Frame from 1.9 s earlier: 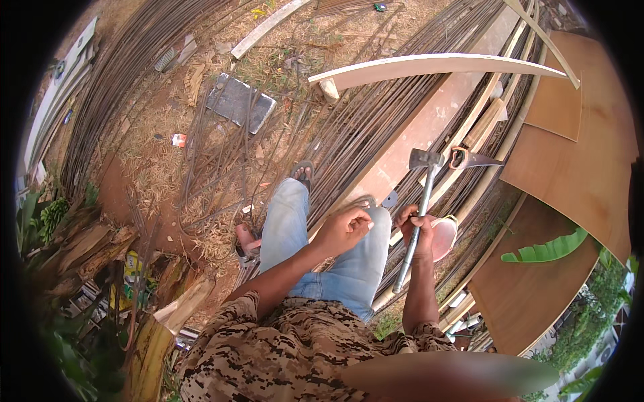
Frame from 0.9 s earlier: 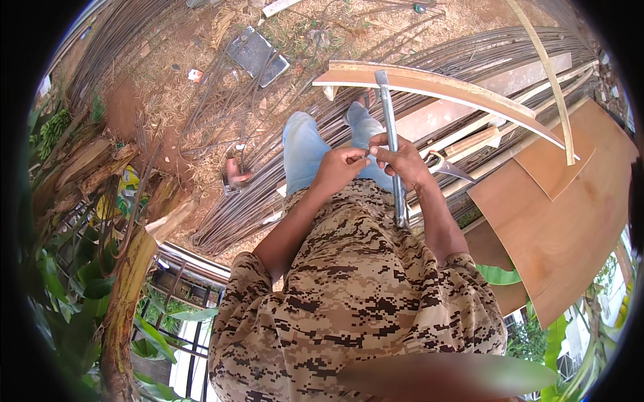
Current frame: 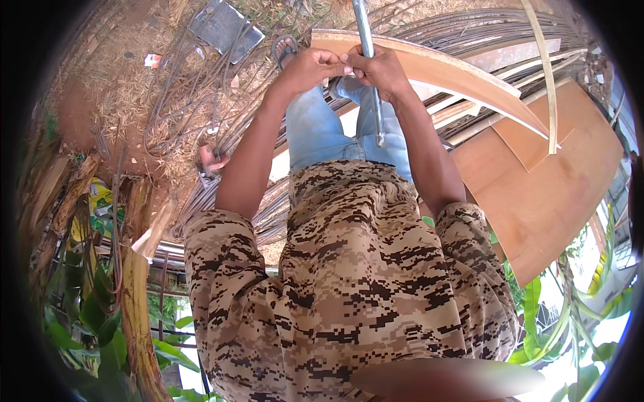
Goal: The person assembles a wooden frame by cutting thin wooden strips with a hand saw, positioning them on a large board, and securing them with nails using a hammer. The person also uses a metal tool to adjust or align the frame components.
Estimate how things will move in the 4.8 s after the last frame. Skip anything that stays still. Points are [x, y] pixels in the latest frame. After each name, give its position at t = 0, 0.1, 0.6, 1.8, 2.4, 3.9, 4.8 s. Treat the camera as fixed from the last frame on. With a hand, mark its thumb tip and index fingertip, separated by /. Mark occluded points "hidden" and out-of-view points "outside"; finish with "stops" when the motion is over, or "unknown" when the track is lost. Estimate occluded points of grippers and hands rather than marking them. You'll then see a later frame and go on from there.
metal-handled hatchet hammer: [368, 55] [367, 51] [390, 51] [337, 41] [370, 58] [368, 73] [357, 84]
long plywood panel with wooden battens: [438, 72] [438, 72] [438, 72] [438, 72] [438, 72] [317, 45] [318, 64]
left hand: [347, 70]/[339, 70] [331, 56]/[325, 57] [316, 50]/[313, 50] [318, 59]/[314, 58] [293, 72]/[307, 78] [281, 58]/[281, 60] [276, 71]/[271, 76]
right hand: [343, 57]/[350, 63] [338, 44]/[348, 55] [374, 51]/[379, 51] [347, 48]/[345, 37] [363, 75]/[371, 62] [333, 71]/[331, 51] [320, 86]/[318, 64]

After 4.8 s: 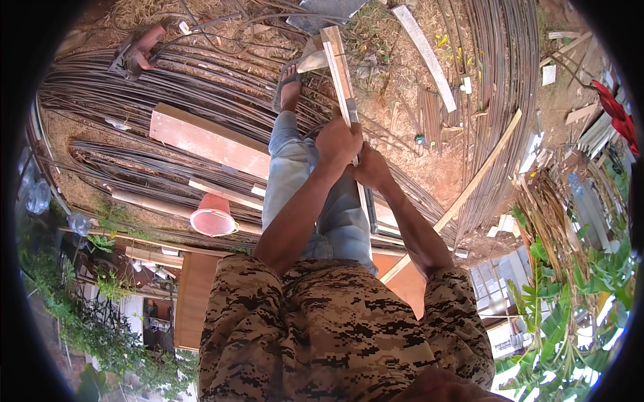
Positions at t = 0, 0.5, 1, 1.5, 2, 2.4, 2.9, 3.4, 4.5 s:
metal-handled hatchet hammer: [369, 201] [386, 195] [370, 156] [395, 187] [395, 187] [395, 194] [396, 194] [393, 192] [418, 116]
long plywood panel with wooden battens: [352, 141] [366, 142] [366, 148] [361, 145] [360, 140] [364, 147] [369, 166] [370, 174] [394, 146]
left hand: [354, 123]/[336, 108] [373, 119]/[346, 99] [363, 114]/[350, 107] [351, 95]/[323, 79] [346, 64]/[336, 38] [355, 79]/[329, 40] [375, 75]/[320, 43] [371, 62]/[314, 44] [354, 63]/[317, 50]
right hand: [346, 166]/[361, 150] [362, 161]/[374, 139] [358, 159]/[369, 144] [369, 150]/[377, 134] [371, 151]/[376, 137] [370, 152]/[376, 135] [368, 151]/[376, 139] [367, 150]/[376, 138] [421, 100]/[411, 94]

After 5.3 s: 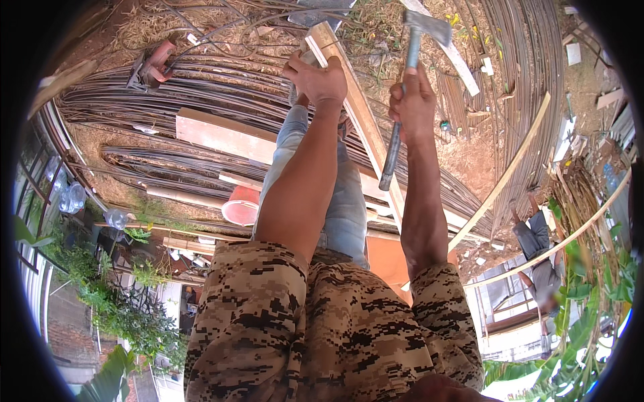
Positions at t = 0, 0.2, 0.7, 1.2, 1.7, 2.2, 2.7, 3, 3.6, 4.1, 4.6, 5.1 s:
metal-handled hatchet hammer: [408, 90] [397, 93] [380, 106] hidden hidden hidden hidden hidden [436, 87] [438, 87] [397, 90] [434, 90]
long plywood panel with wooden battens: [366, 126] [365, 127] [356, 100] [347, 95] [356, 114] [361, 101] [357, 95] stops
left hand: [330, 59]/[296, 52] [328, 61]/[295, 55] [331, 61]/[297, 54] [339, 61]/[301, 54] [306, 51]/[307, 53] [320, 39]/[315, 36] [327, 41]/[319, 36] [327, 42]/[319, 38] [308, 39]/[320, 37] stops
right hand: [408, 71]/[407, 58] [398, 66]/[398, 56] [351, 132]/[384, 114] [354, 122]/[361, 104] [358, 117]/[370, 111] [366, 111]/[370, 103] [361, 113]/[370, 99] [360, 114]/[371, 97] [435, 74]/[423, 82] [435, 65]/[422, 72] [407, 70]/[399, 83] [439, 68]/[427, 77]

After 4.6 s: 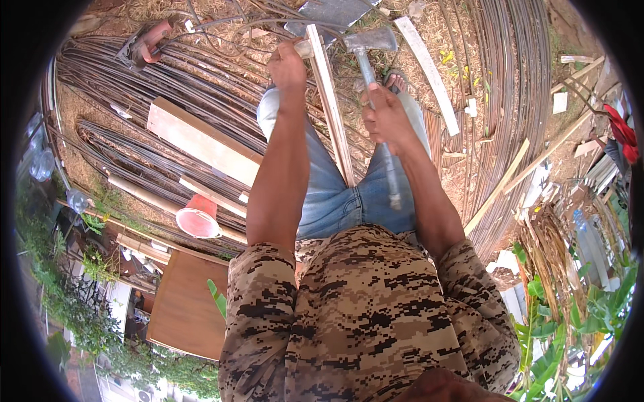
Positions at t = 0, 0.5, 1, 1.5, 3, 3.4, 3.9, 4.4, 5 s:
metal-handled hatchet hammer: [374, 100] [415, 108] [393, 102] [389, 112] [388, 101] [386, 99] [402, 127] [375, 39] outside
left hand: [293, 40]/[306, 39] [295, 38]/[307, 40] [294, 40]/[306, 39] [293, 38]/[303, 39] [290, 41]/[303, 39] [292, 41]/[305, 40] [279, 37]/[308, 35] [273, 38]/[282, 41] [278, 35]/[285, 54]
right hand: [389, 79]/[379, 93] [424, 85]/[410, 94] [393, 80]/[382, 92] [386, 86]/[376, 100] [398, 76]/[386, 87] [389, 77]/[379, 91] [403, 101]/[393, 112] [366, 44]/[370, 48] outside/[292, 5]

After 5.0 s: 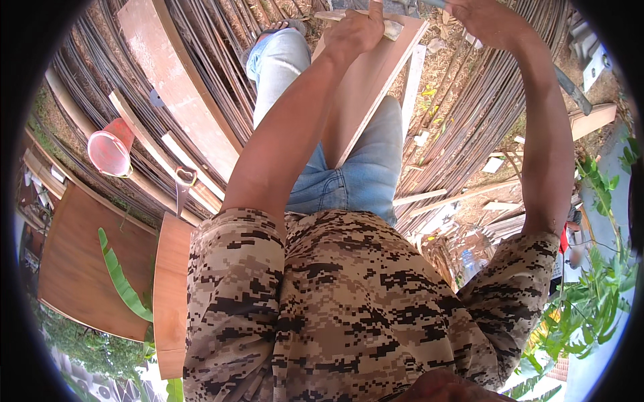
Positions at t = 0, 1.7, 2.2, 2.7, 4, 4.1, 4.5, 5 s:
metal-handled hatchet hammer: [503, 32] [409, 118] [399, 107] [405, 139] [416, 131] [410, 120] [456, 152] [397, 101]
long plywood panel with wooden battens: [364, 85] [344, 88] [345, 84] [347, 81] [357, 82] [352, 77] [344, 79] [348, 66]
left hand: outside/[344, 14] [355, 5]/[337, 19] [351, 3]/[331, 18] [355, 1]/[334, 13] [366, 5]/[361, 27] [368, 10]/[363, 27] [358, 14]/[355, 25] [360, 13]/[356, 25]
right hand: [462, 11]/[439, 3] [468, 133]/[457, 125] [437, 97]/[422, 92] [421, 117]/[407, 120] [423, 127]/[411, 117] [417, 118]/[404, 102] [468, 149]/[462, 148] [432, 133]/[432, 124]

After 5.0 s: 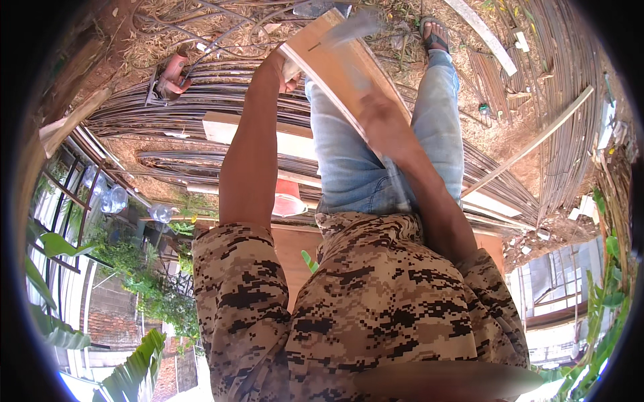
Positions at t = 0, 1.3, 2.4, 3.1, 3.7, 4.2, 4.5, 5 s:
metal-handled hatchet hammer: [367, 95] [404, 108] [381, 113] [393, 117] [394, 115] [388, 82] [386, 73] [391, 70]
long plywood panel with wooden battens: [342, 78] [361, 101] [350, 84] [357, 87] [348, 88] [355, 72] stops
left hand: [296, 44]/[306, 52] [314, 30]/[328, 33] outside [337, 33]/[332, 31] [325, 34]/[323, 36] [323, 30]/[316, 31] [325, 33]/[318, 32] [327, 35]/[319, 35]
right hand: [444, 79]/[429, 74] [370, 112]/[405, 72] [357, 120]/[376, 87] [382, 110]/[388, 103] [380, 108]/[394, 94] [384, 73]/[386, 72] [384, 56]/[376, 58] [391, 36]/[384, 42]

